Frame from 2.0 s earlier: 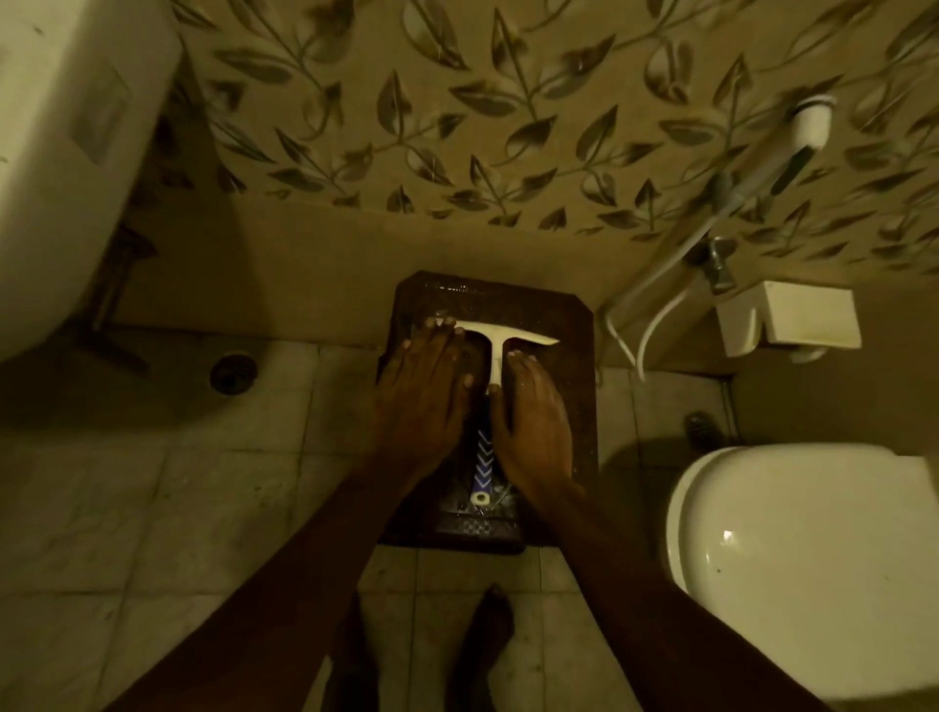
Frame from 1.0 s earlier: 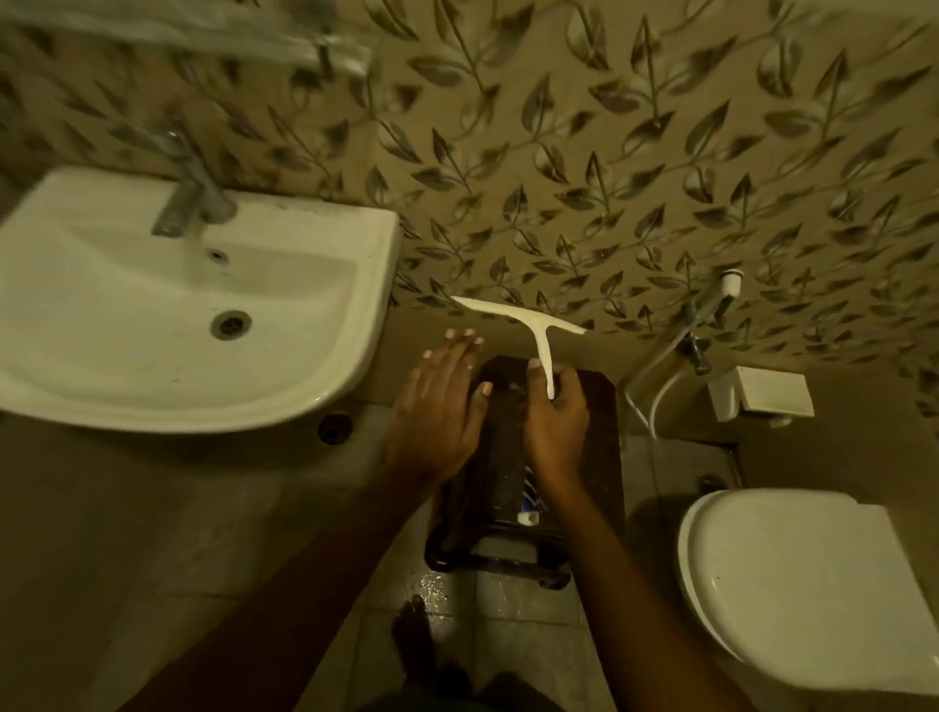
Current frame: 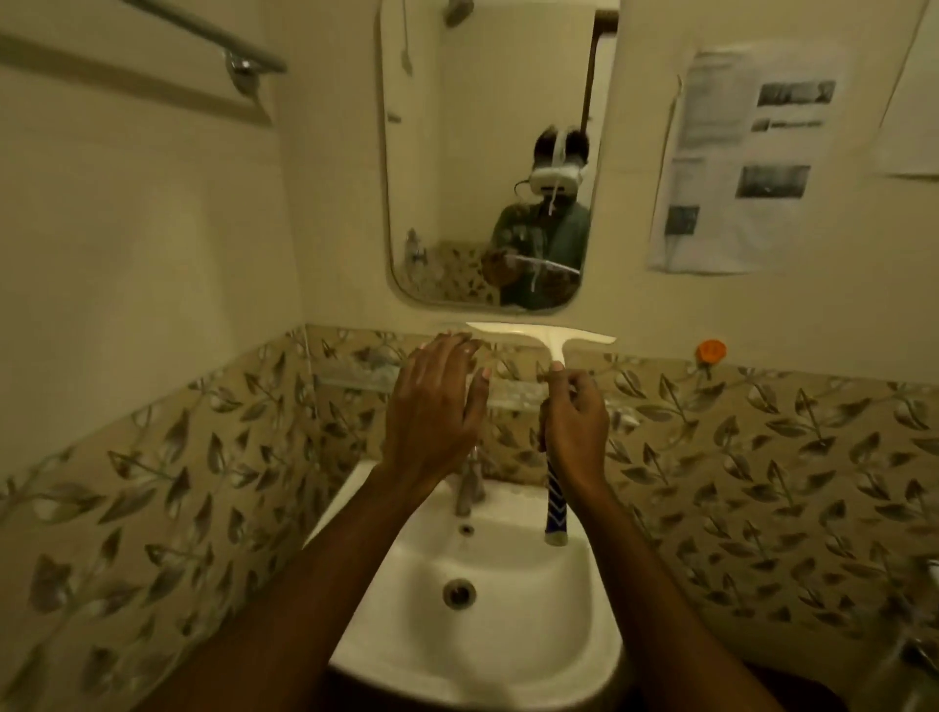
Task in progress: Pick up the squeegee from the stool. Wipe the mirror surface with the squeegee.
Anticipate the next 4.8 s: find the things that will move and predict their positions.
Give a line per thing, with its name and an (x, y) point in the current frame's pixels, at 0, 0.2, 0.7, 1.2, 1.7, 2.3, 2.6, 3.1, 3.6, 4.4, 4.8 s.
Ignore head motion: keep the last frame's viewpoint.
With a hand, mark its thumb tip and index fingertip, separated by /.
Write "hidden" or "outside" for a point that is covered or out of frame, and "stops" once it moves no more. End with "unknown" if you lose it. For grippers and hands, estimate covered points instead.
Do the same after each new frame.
white squeegee with blue patterned handle: (558, 414) (544, 327) (568, 161) (576, 52) (542, 154) (572, 138) (576, 93) (562, 158) (574, 102) (562, 182) (588, 47)
left hand: (478, 369)/(471, 344) (451, 289)/(445, 268) (432, 131)/(422, 124) (400, 82)/(382, 89) (373, 66)/(384, 98) (377, 66)/(386, 103) (376, 66)/(385, 103) (375, 67)/(384, 105) (374, 68)/(385, 106) (376, 74)/(384, 111) (377, 77)/(386, 117)
right hand: (557, 359)/(540, 380) (548, 287)/(535, 305) (571, 106)/(563, 130) outside/(572, 11) (546, 103)/(541, 142) (576, 79)/(569, 116) (576, 20)/(569, 71) (566, 96)/(559, 141) (569, 34)/(567, 80) (566, 125)/(559, 168) outside/(581, 8)

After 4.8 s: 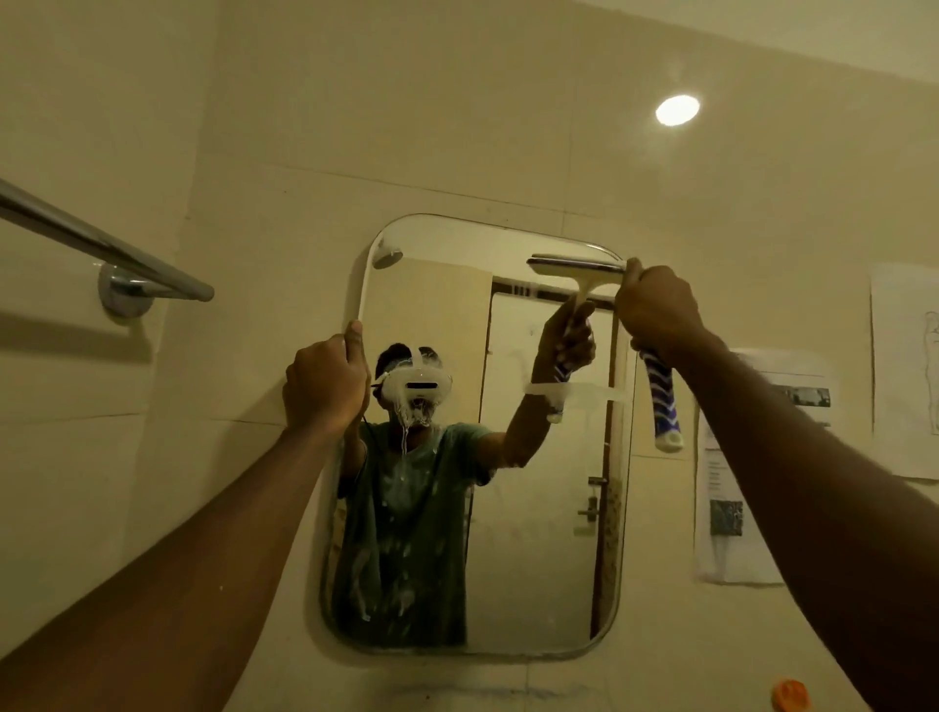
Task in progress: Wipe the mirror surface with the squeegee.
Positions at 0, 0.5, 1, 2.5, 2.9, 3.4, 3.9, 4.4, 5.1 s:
white squeegee with blue patterned handle: (648, 335) (638, 471) (621, 592) outside (619, 703) outside (623, 657) (592, 335) (573, 359)
left hand: (355, 320)/(352, 364) (351, 338)/(350, 373) (351, 364)/(346, 394) (343, 423)/(338, 453) (338, 443)/(334, 472) (339, 444)/(333, 472) (340, 416)/(323, 473) (354, 289)/(360, 313) (359, 294)/(360, 323)
right hand: (629, 257)/(623, 294) (614, 387)/(600, 428) (601, 513)/(587, 557) (596, 620)/(582, 679) (603, 607)/(590, 661) (619, 648)/(606, 706) (599, 560)/(586, 607) (579, 254)/(568, 309) (552, 275)/(544, 331)

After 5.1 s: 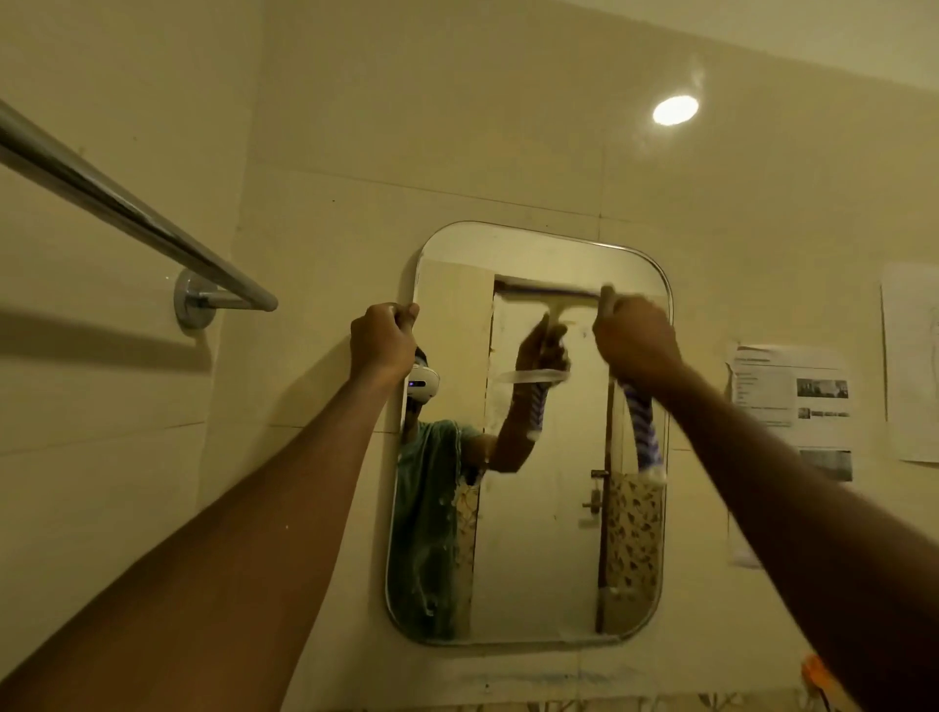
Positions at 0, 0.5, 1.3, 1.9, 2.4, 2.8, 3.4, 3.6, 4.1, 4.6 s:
white squeegee with blue patterned handle: (627, 360) (608, 474) (612, 468) (596, 597) (590, 594) (602, 610) (585, 684) (590, 632) outside (560, 459)
left hand: (412, 300)/(411, 328) (412, 300)/(411, 330) (410, 315)/(409, 349) (404, 385)/(398, 402) (404, 399)/(398, 414) (401, 416)/(397, 429) (401, 415)/(397, 431) (401, 415)/(397, 431) (401, 415)/(397, 431) (390, 398)/(401, 437)
right hand: (605, 281)/(597, 333) (586, 393)/(578, 445) (591, 381)/(582, 430) (581, 508)/(566, 560) (582, 511)/(566, 561) (586, 519)/(570, 570) (573, 595)/(559, 648) (578, 554)/(562, 592) (569, 705)/outside (553, 379)/(533, 426)

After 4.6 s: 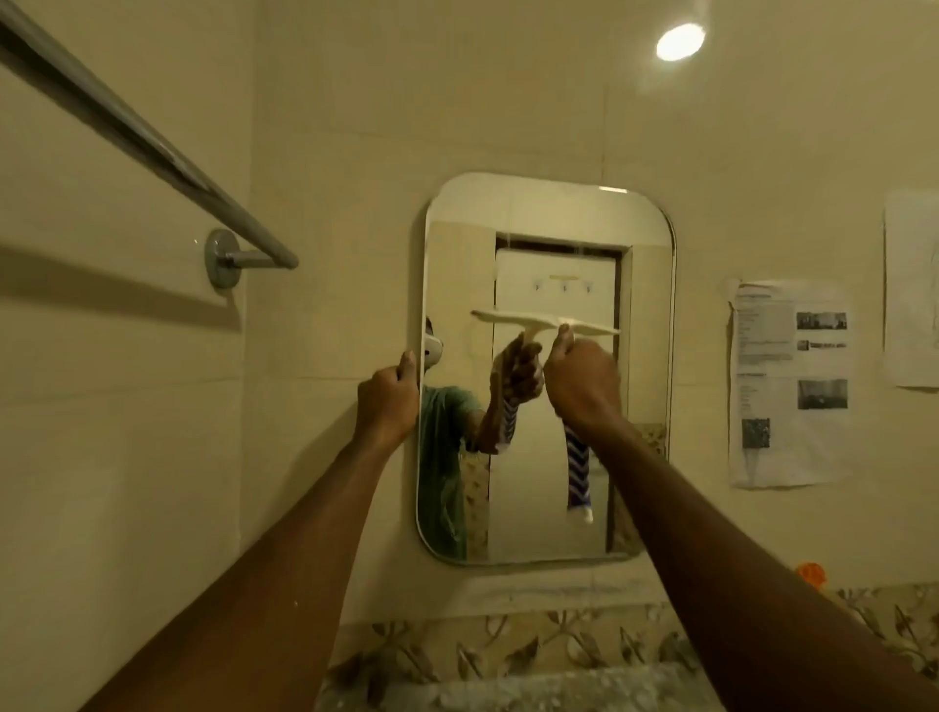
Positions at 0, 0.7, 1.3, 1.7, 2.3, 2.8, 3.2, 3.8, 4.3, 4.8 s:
white squeegee with blue patterned handle: (571, 395) (533, 421) (513, 390) (525, 399) (521, 491) (509, 559) (506, 656) (534, 683) (531, 551) (679, 509)
left hand: (410, 348)/(421, 384) (397, 348)/(423, 390) (386, 348)/(423, 387) (386, 348)/(426, 386) (394, 350)/(424, 386) (399, 353)/(423, 393) (405, 357)/(422, 396) (411, 371)/(425, 405) (414, 390)/(425, 424) (411, 398)/(417, 415)
right hand: (563, 321)/(545, 367) (512, 354)/(505, 394) (489, 333)/(484, 361) (511, 324)/(495, 365) (510, 417)/(494, 457) (498, 484)/(485, 521) (492, 576)/(480, 615) (508, 593)/(499, 640) (479, 530)/(504, 564) (635, 483)/(651, 515)

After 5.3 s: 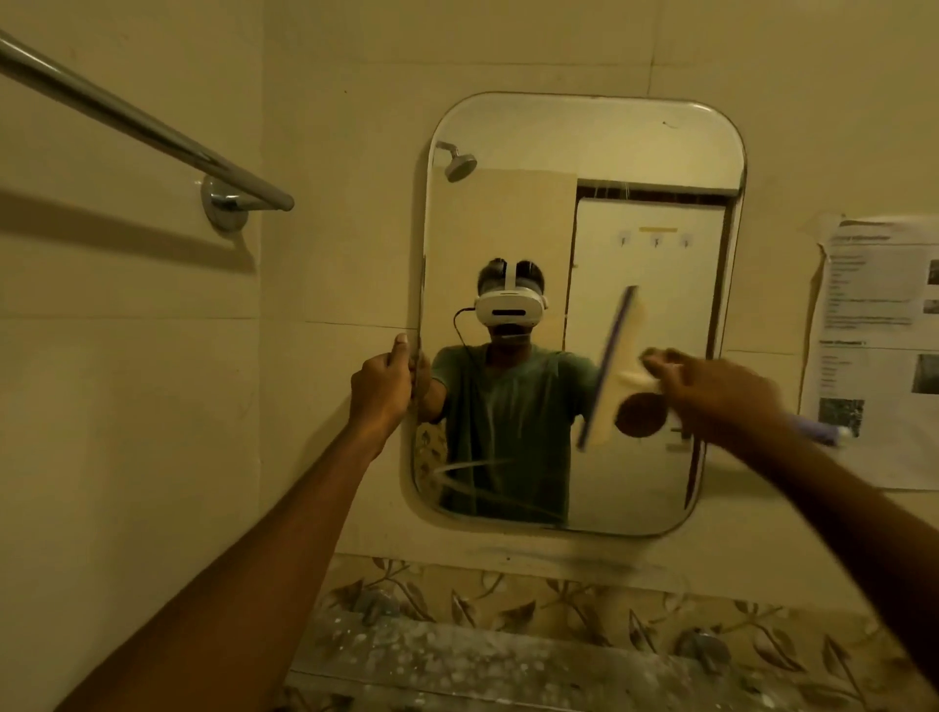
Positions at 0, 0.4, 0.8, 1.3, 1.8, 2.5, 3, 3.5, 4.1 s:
white squeegee with blue patterned handle: (700, 396) (615, 319) (711, 279) (545, 213) (665, 177) (710, 189) (687, 202) (696, 234) (711, 219)
left hand: (401, 334)/(419, 372) (400, 262)/(417, 293) (406, 194)/(422, 229) (398, 173)/(418, 214) (400, 171)/(422, 215) (412, 186)/(428, 220) (424, 200)/(430, 231) stops
right hand: (654, 372)/(665, 384) (560, 297)/(574, 315) (664, 259)/(683, 285) (496, 191)/(519, 213) (646, 138)/(663, 167) (690, 134)/(697, 197) (666, 124)/(665, 148) (669, 137)/(667, 195) (690, 127)/(681, 185)

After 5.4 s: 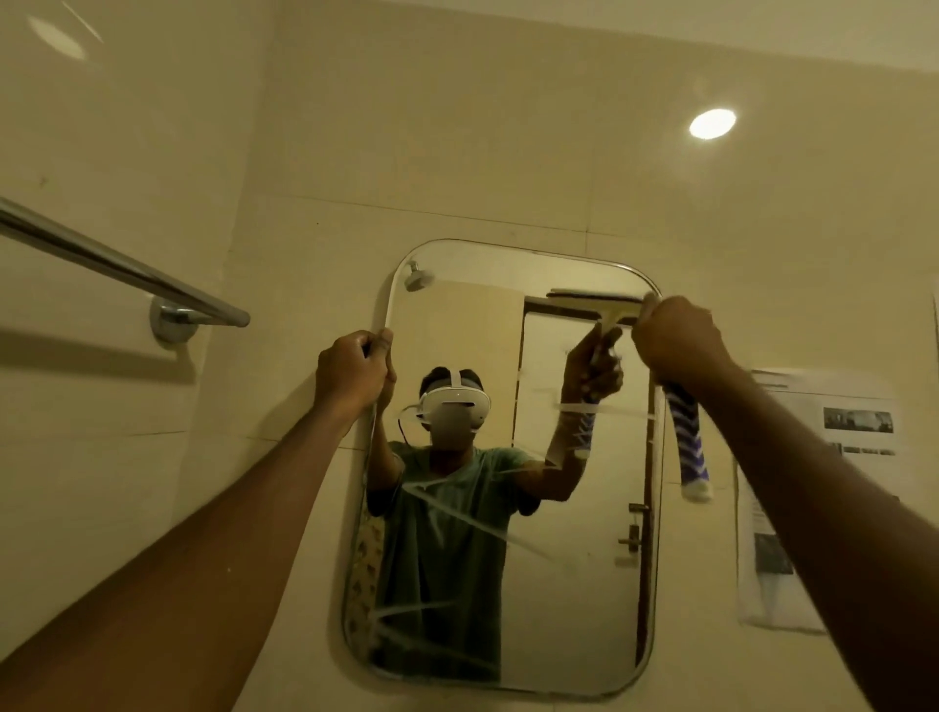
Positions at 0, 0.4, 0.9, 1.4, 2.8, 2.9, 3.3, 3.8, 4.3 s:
white squeegee with blue patterned handle: (671, 371) (629, 378) (576, 432) (594, 559) (651, 629) (656, 549) outside outside outside
left hand: (386, 327)/(387, 357) (385, 325)/(385, 357) (385, 325)/(381, 362) (384, 327)/(382, 362) (372, 402)/(372, 442) (372, 403)/(372, 444) (373, 427)/(372, 467) stops
right hand: (646, 298)/(643, 334) (607, 296)/(602, 347) (544, 357)/(547, 401) (569, 467)/(557, 513) (621, 533)/(607, 573) (631, 457)/(617, 501) (604, 639)/(592, 683) (618, 670)/outside (624, 646)/(612, 695)

